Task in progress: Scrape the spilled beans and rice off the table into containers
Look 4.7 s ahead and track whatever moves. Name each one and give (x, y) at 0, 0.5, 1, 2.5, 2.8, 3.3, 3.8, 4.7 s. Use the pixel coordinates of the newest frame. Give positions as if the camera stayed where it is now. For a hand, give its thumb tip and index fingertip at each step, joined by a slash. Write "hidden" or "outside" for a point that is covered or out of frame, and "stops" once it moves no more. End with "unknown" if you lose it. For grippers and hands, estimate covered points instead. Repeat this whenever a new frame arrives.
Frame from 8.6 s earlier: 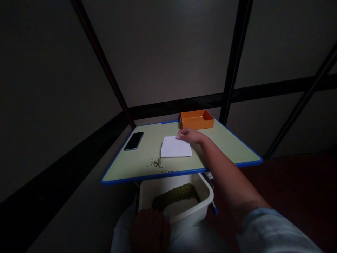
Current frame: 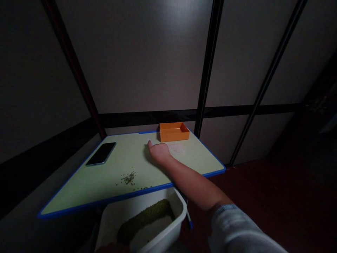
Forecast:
white plastic scraper: hidden (158, 136) (156, 145) (151, 175) (151, 176) (149, 178) (149, 177) (146, 164)
right hand: (153, 150)/(150, 141) (162, 136)/(162, 128) (160, 139)/(160, 135) (153, 169)/(158, 165) (154, 170)/(159, 166) (152, 172)/(158, 168) (152, 172)/(157, 169) (147, 159)/(154, 159)

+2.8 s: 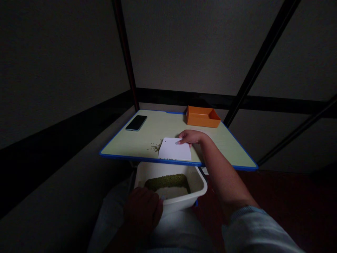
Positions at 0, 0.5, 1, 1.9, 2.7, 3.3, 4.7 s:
white plastic scraper: (175, 149) (173, 150) (173, 149) (171, 138) (173, 135) (171, 138) (171, 138)
right hand: (178, 145)/(183, 143) (176, 146)/(181, 144) (177, 146)/(181, 145) (173, 135)/(179, 135) (177, 127)/(180, 130) (174, 131)/(178, 134) (173, 131)/(178, 134)

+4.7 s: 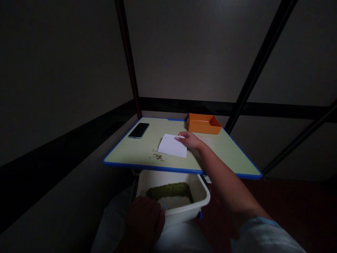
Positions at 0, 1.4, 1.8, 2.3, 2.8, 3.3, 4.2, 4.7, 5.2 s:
white plastic scraper: (173, 145) (177, 141) (178, 142) (172, 152) (173, 144) (174, 145) (193, 128) (181, 138) (178, 140)
right hand: (175, 139)/(180, 141) (180, 134)/(183, 137) (179, 136)/(183, 138) (173, 144)/(176, 146) (177, 137)/(180, 140) (177, 138)/(181, 141) (199, 120)/(191, 124) (186, 128)/(189, 135) (181, 129)/(184, 135)

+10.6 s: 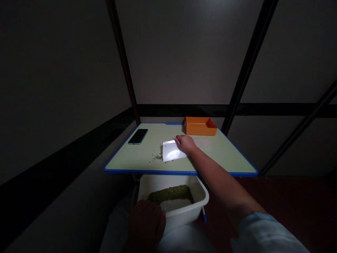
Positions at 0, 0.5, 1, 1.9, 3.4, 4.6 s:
white plastic scraper: (174, 150) (174, 151) (175, 152) (178, 156) (177, 161) (173, 146)
right hand: (174, 139)/(176, 142) (176, 138)/(178, 142) (175, 139)/(178, 143) (173, 150)/(181, 147) (171, 156)/(181, 154) (175, 136)/(180, 145)

